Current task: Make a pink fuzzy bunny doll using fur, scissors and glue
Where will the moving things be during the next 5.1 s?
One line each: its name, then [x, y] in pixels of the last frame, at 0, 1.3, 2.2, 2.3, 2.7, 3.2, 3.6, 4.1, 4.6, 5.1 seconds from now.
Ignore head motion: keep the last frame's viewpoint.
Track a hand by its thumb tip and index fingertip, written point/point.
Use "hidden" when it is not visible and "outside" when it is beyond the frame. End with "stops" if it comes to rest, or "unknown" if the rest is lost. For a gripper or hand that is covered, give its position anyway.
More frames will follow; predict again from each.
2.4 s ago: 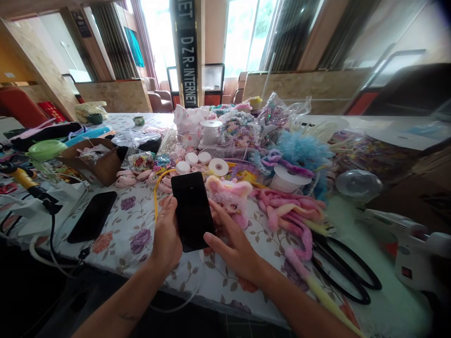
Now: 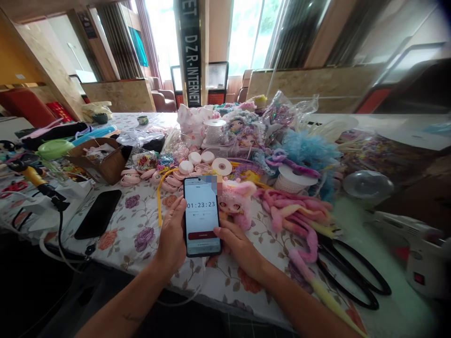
black smartphone with charging cable: [202, 216] [137, 202] [132, 209] [133, 210] [135, 205] [133, 203] [131, 207] stops
pink fuzzy bunny doll: [236, 203] [236, 203] [236, 203] [236, 203] [236, 203] [236, 203] [236, 203] [236, 202] [244, 203] [248, 203]
left hand: [184, 199]/[185, 193] [128, 188]/[133, 185] [126, 185]/[129, 191] [125, 185]/[128, 191] [146, 209]/[125, 189] [147, 200]/[126, 181] [205, 172]/[205, 164] [229, 183]/[228, 182] [238, 169]/[236, 170] [248, 187]/[242, 186]
right hand: [211, 225]/[198, 217] [204, 229]/[197, 226] [201, 232]/[196, 228] [201, 232]/[196, 228] [200, 234]/[195, 228] [207, 231]/[202, 224] [252, 195]/[267, 173] [228, 206]/[240, 177] [237, 203]/[238, 191] [238, 205]/[244, 193]

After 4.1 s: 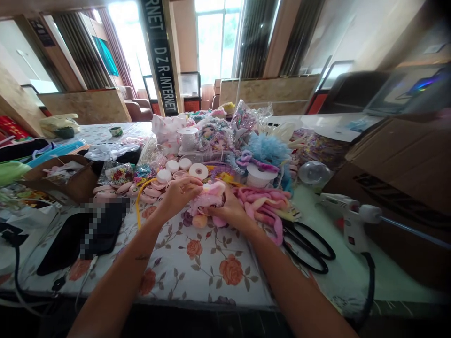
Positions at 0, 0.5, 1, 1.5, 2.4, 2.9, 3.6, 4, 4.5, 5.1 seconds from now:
left hand: [203, 186]/[203, 186] [207, 173]/[207, 173] [218, 188]/[214, 188] [220, 188]/[216, 189] [216, 189]/[214, 193] [219, 187]/[215, 187] [216, 178]/[213, 184] [215, 191]/[212, 195] [216, 183]/[211, 188] [215, 188]/[210, 194]
right hand: [204, 208]/[214, 179] [210, 204]/[212, 193] [211, 206]/[217, 193] stops

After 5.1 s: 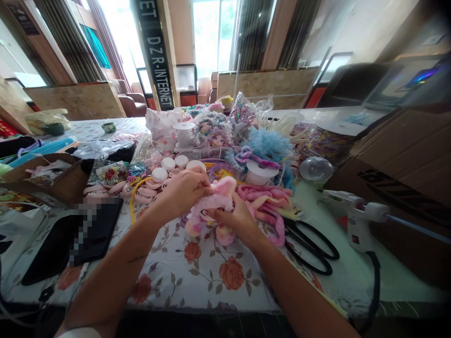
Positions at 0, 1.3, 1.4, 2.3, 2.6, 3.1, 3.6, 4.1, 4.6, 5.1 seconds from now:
pink fuzzy bunny doll: [214, 207] [218, 203] [218, 204] [216, 204] [218, 204] [217, 205] [213, 205] [213, 199] [204, 192] [204, 194]
left hand: [213, 188]/[208, 194] [212, 205]/[214, 193] [209, 206]/[212, 195] [205, 195]/[210, 182] [206, 193]/[210, 195] [208, 190]/[207, 194] [193, 175]/[194, 163] [216, 216]/[208, 185] [205, 203]/[194, 174] [197, 195]/[198, 176]
right hand: [207, 212]/[214, 195] [210, 208]/[216, 190] [210, 210]/[216, 190] [207, 217]/[213, 189] [207, 219]/[212, 194] [206, 217]/[211, 196] [209, 212]/[213, 193] [215, 202]/[224, 190] [215, 199]/[212, 183] [208, 207]/[213, 183]

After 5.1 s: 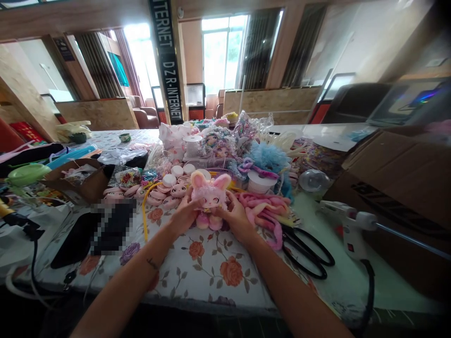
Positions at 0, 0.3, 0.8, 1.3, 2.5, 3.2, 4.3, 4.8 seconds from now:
pink fuzzy bunny doll: [209, 198] [210, 205] [211, 208] [210, 207] [210, 206] [209, 205] [193, 193] [200, 200]
left hand: [203, 197]/[204, 182] [210, 211]/[203, 186] [212, 216]/[203, 187] [212, 215]/[205, 190] [211, 212]/[206, 189] [209, 211]/[205, 189] [180, 186]/[189, 182] [189, 193]/[193, 189]
right hand: [212, 208]/[217, 189] [233, 194]/[235, 187] [225, 201]/[223, 203] [225, 209]/[218, 205] [227, 211]/[223, 204] [223, 211]/[221, 201] [220, 198]/[230, 185] [207, 184]/[206, 186]

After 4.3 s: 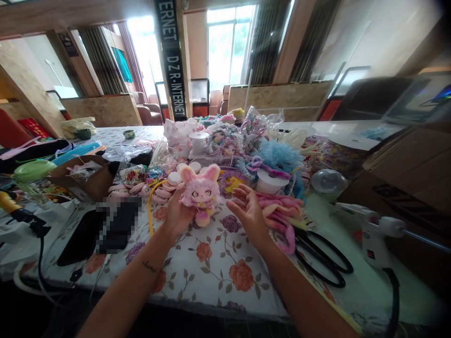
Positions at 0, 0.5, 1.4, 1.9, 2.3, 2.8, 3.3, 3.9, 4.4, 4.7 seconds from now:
pink fuzzy bunny doll: [200, 192] [207, 200] [209, 196] [212, 202] [212, 205] [214, 206] [210, 204] stops
left hand: [187, 185]/[195, 181] [196, 193]/[200, 189] [195, 194]/[203, 184] [212, 213]/[205, 184] [213, 214]/[206, 184] [213, 215]/[205, 185] [214, 219]/[207, 186] [211, 218]/[206, 191] [215, 219]/[206, 188] [215, 221]/[207, 188]
right hand: [229, 199]/[239, 184] [215, 183]/[214, 185] [211, 211]/[216, 183] [229, 188]/[228, 186] [226, 192]/[224, 195] [227, 193]/[227, 195] [226, 202]/[225, 206] [221, 205]/[218, 209] [220, 208]/[215, 211] [219, 208]/[213, 212]

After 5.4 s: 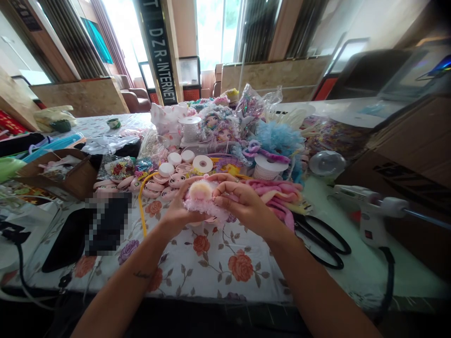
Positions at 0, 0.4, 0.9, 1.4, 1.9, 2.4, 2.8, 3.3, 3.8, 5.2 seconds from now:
pink fuzzy bunny doll: [202, 199] [202, 199] [207, 194] [218, 205] [222, 204] [223, 204] [219, 208] stops
left hand: [208, 213]/[201, 179] [207, 213]/[201, 184] [207, 200]/[206, 182] [201, 189]/[199, 192] [212, 198]/[211, 197] [212, 201]/[215, 204] [213, 202]/[216, 207] [214, 204]/[213, 207] [217, 200]/[221, 203] [217, 202]/[218, 206]
right hand: [213, 197]/[215, 203] [214, 196]/[215, 201] [212, 210]/[222, 169] [220, 223]/[216, 185] [219, 217]/[215, 195] unknown

